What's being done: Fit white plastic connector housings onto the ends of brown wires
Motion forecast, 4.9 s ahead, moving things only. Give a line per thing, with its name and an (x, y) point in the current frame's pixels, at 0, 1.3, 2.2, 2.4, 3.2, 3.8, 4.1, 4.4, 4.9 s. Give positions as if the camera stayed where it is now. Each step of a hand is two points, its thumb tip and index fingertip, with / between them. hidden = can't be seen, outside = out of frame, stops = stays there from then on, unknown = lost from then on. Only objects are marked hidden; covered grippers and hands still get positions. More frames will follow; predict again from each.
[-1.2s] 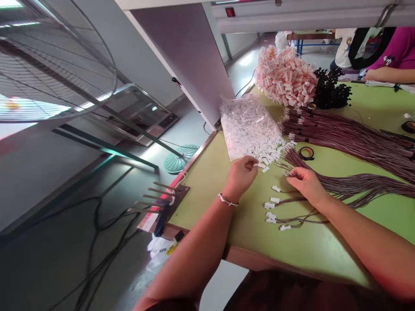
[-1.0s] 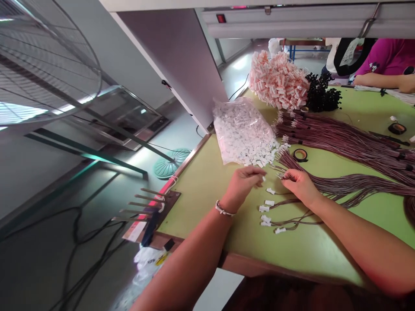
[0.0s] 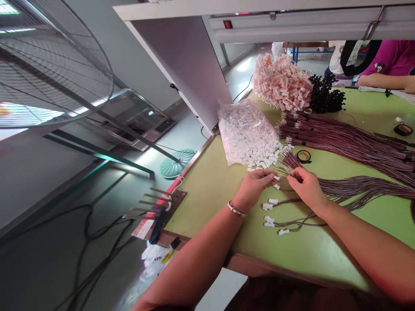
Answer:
left hand: (277, 176)/(276, 176) (282, 181)/(281, 176) (283, 182)/(279, 181) (282, 182)/(278, 180) (281, 183)/(282, 180) (280, 182)/(286, 181) (281, 181)/(282, 180) (280, 182)/(279, 180) (281, 184)/(282, 183)

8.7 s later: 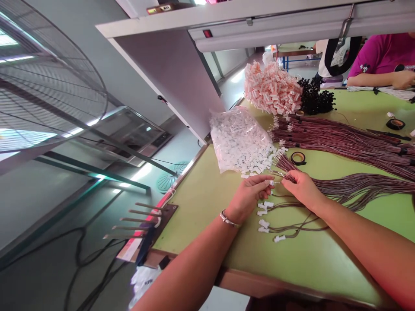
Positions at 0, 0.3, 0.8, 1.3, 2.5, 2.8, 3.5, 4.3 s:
white plastic connector housing: (271, 182) (271, 183) (276, 184) (280, 182) (267, 194) stops
white plastic connector housing: hidden hidden hidden hidden (257, 177) (260, 177) (272, 184) (272, 186)
brown wire: (281, 181) (281, 180) (282, 181) (285, 181) (278, 199) stops
left hand: (273, 182)/(275, 180) (275, 185)/(275, 182) (276, 185)/(274, 185) (277, 185)/(274, 184) (258, 179)/(261, 178) (261, 178)/(264, 179) (277, 186)/(275, 186) (278, 188)/(274, 189)
right hand: (283, 181)/(288, 185) (284, 180)/(288, 185) (282, 183)/(284, 186) (280, 182)/(279, 186) (280, 186)/(279, 186) (282, 185)/(287, 188) (276, 188)/(284, 198) (278, 185)/(282, 190)

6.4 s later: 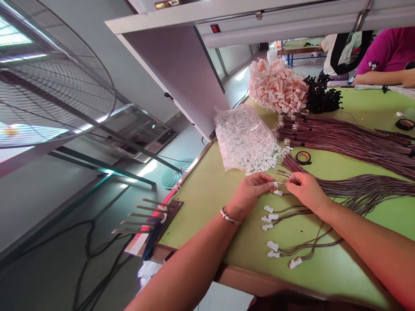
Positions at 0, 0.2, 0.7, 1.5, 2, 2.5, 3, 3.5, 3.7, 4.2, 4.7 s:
white plastic connector housing: (276, 184) (275, 183) (276, 184) (279, 187) (278, 189) (272, 204) stops
white plastic connector housing: hidden hidden hidden hidden hidden (249, 175) (269, 183) (273, 183) (274, 185) (275, 187) (280, 189)
brown wire: (285, 182) (285, 182) (285, 183) (285, 184) (284, 186) (286, 203) stops
brown wire: hidden hidden hidden hidden hidden (287, 179) (284, 181) (283, 185) stops
left hand: (276, 184)/(273, 183) (276, 183)/(272, 182) (276, 184)/(273, 183) (281, 188)/(277, 188) (280, 193)/(281, 192) (248, 176)/(253, 173) (272, 184)/(271, 183) (275, 180)/(276, 183) (275, 179)/(273, 185) (277, 180)/(274, 189) (281, 189)/(278, 192)
right hand: (288, 185)/(293, 190) (288, 185)/(294, 189) (288, 186)/(293, 191) (284, 187)/(289, 192) (284, 185)/(289, 192) (286, 184)/(285, 184) (284, 184)/(287, 189) (287, 187)/(289, 192) stops

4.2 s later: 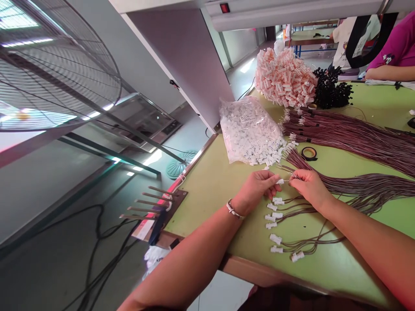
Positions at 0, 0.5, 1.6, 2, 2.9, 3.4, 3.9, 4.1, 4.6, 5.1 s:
white plastic connector housing: (280, 181) (285, 184) (286, 183) (288, 183) (279, 191) stops
white plastic connector housing: hidden hidden hidden hidden (268, 165) (286, 182) (282, 181) (281, 182) (278, 177) (280, 179)
brown wire: (289, 181) (289, 183) (291, 181) (291, 181) (290, 191) hidden hidden hidden hidden hidden
left hand: (283, 175)/(278, 184) (286, 184)/(283, 186) (284, 186)/(284, 187) (286, 186)/(285, 188) (268, 171)/(274, 169) (288, 180)/(285, 182) (285, 179)/(281, 181) (285, 181)/(282, 182) (279, 171)/(278, 178) (282, 179)/(279, 176)

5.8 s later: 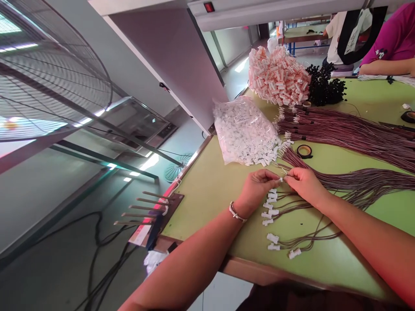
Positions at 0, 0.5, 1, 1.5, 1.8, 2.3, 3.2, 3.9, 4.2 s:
left hand: (282, 182)/(278, 181) (281, 184)/(279, 183) (281, 184)/(281, 183) (281, 182)/(279, 182) (281, 179)/(281, 173) (283, 183)/(281, 179) (282, 180)/(279, 177) stops

